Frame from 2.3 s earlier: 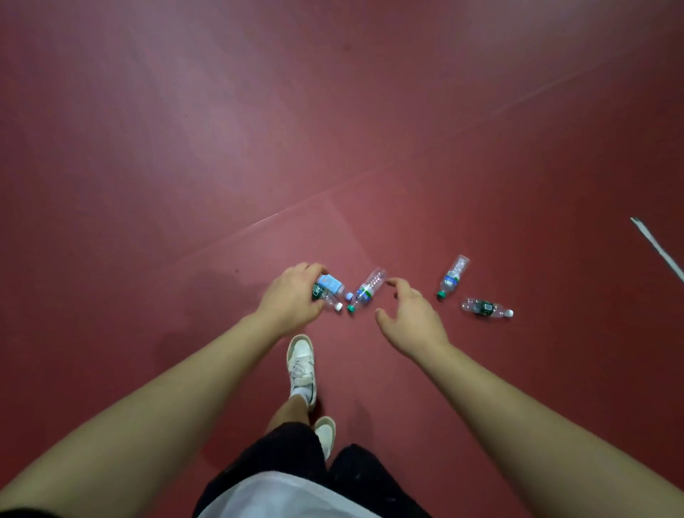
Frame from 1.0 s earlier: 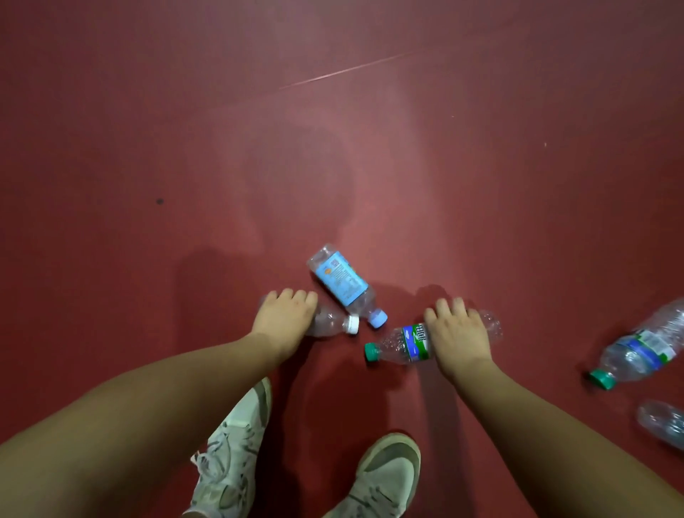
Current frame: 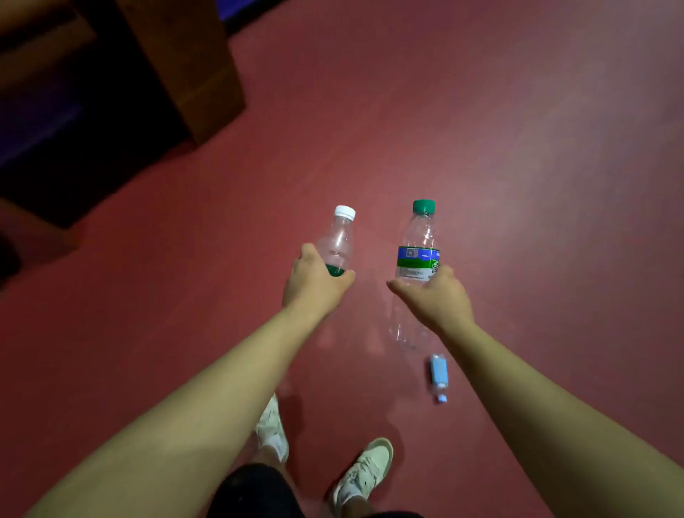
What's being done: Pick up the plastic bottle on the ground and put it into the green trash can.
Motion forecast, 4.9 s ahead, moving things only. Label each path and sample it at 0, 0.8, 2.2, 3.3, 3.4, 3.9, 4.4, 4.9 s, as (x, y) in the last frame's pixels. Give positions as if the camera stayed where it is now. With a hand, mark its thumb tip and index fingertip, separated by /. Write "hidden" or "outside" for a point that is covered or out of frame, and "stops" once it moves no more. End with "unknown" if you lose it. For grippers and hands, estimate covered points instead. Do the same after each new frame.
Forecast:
clear bottle with white cap and dark green label: (336, 260) outside outside hidden hidden hidden hidden hidden
clear bottle with green cap and blue-green label: (416, 273) outside outside outside outside hidden hidden hidden
left hand: (351, 268)/(318, 257) outside outside outside outside outside outside (137, 313)/(182, 282)
right hand: (390, 278)/(421, 279) outside outside outside outside outside outside (85, 372)/(161, 404)

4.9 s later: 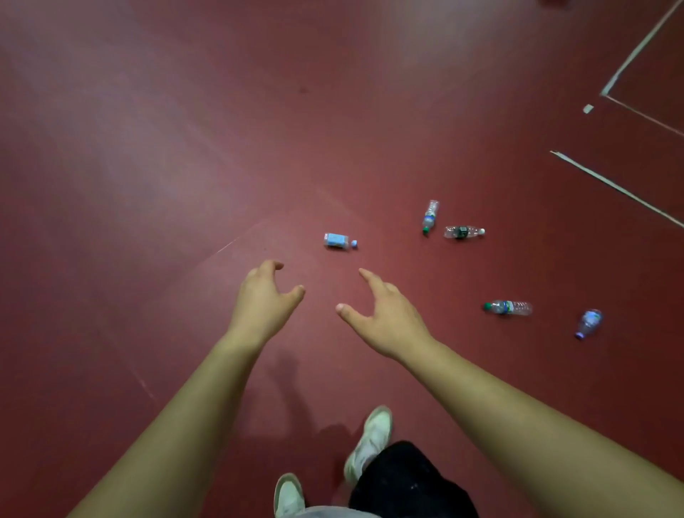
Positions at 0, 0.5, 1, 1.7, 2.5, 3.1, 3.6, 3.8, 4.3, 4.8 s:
small bottle with light blue label and cap: (339, 241) (339, 241) (339, 241) (338, 239) (380, 225) (352, 129) (194, 245) (107, 432) hidden hidden
clear bottle with green cap and blue-green label: (430, 217) (430, 217) (430, 217) (430, 217) (424, 214) (361, 112) (190, 166) (76, 311) outside hidden
left hand: (300, 285)/(280, 263) (366, 184)/(351, 172) (360, 190)/(354, 186) (340, 239)/(337, 237) (387, 226)/(377, 226) (351, 121)/(344, 143) (154, 228)/(169, 279) (40, 428)/(86, 455) unknown
right hand: (339, 303)/(363, 265) (399, 179)/(404, 163) (401, 169)/(400, 159) (403, 227)/(397, 219) (426, 216)/(422, 213) (354, 115)/(356, 119) (173, 176)/(170, 184) (45, 340)/(46, 324) unknown

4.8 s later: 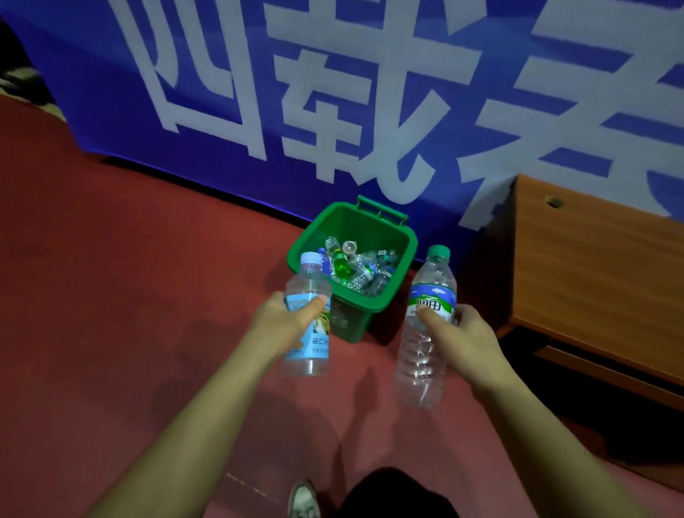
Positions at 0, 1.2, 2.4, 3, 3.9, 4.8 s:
small bottle with light blue label and cap: (308, 316) (338, 229) (338, 237) stops
clear bottle with green cap and blue-green label: (427, 326) (371, 188) hidden hidden hidden hidden
left hand: (323, 297)/(311, 305) (332, 180)/(322, 179) (436, 333)/(451, 310) unknown
right hand: (415, 307)/(433, 313) (367, 179)/(382, 191) (437, 351)/(489, 398) unknown

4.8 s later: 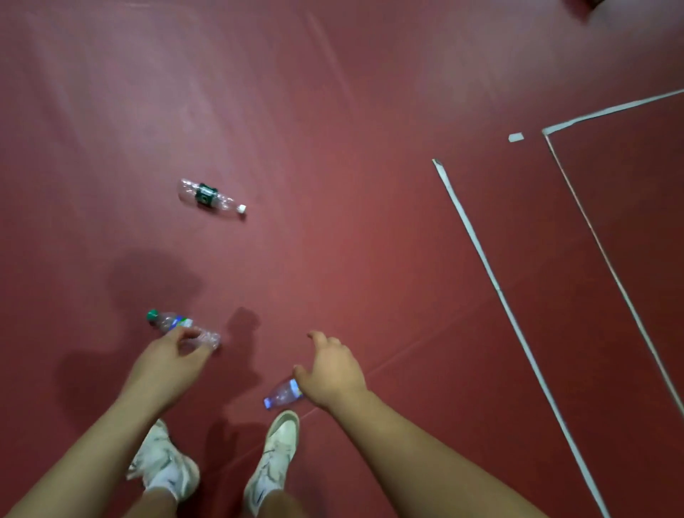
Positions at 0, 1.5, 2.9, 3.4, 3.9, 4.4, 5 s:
clear bottle with green cap and blue-green label: (184, 328) (150, 353) hidden hidden hidden hidden hidden
purple-tinted bottle: (291, 391) (250, 338) hidden hidden hidden hidden hidden
left hand: (213, 345)/(202, 340) (178, 350)/(129, 333) unknown
right hand: (297, 365)/(311, 332) (234, 353)/(255, 338) unknown

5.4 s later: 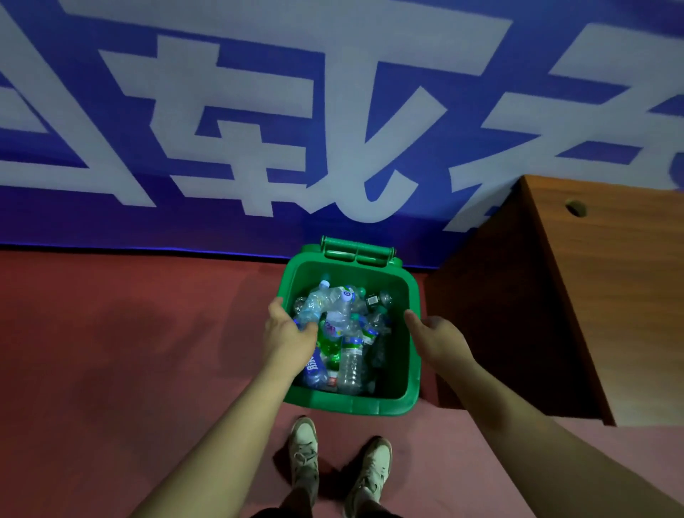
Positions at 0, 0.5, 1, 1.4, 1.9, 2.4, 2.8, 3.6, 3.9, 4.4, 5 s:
left hand: (312, 323)/(279, 301) (362, 342)/(325, 297) outside unknown
right hand: (407, 311)/(417, 346) (433, 353)/(460, 335) outside unknown

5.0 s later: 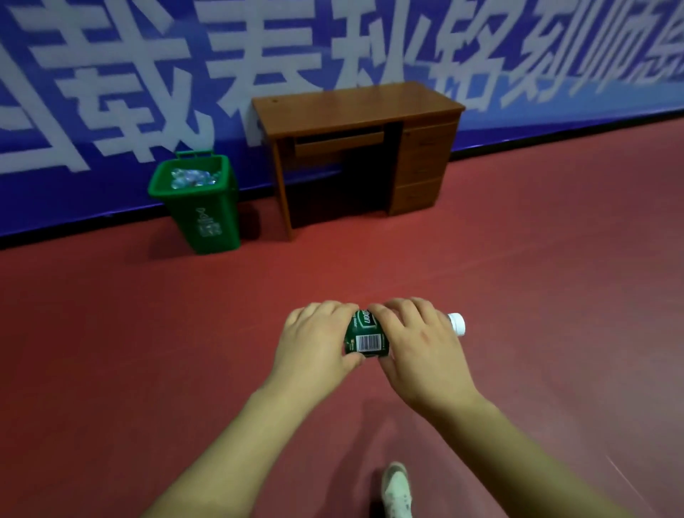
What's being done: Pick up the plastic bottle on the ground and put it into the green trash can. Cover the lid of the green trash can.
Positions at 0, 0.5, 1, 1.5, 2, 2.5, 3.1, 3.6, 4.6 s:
clear bottle with white cap and dark green label: (374, 332) (231, 195) (194, 134) (167, 131) (158, 142) (174, 164) stops
left hand: (368, 352)/(363, 300) (229, 203)/(209, 175) (185, 137)/(179, 118) (160, 133)/(153, 120) (147, 138)/(148, 129) (165, 160)/(162, 155) (156, 151)/(152, 149) (154, 140)/(153, 142) (152, 181)/(147, 177)
right hand: (384, 348)/(373, 310) (243, 202)/(226, 182) (198, 135)/(189, 121) (164, 125)/(167, 121) (155, 142)/(158, 134) (174, 160)/(174, 156) (178, 154)/(183, 151) (201, 129)/(209, 134) (211, 163)/(210, 162)

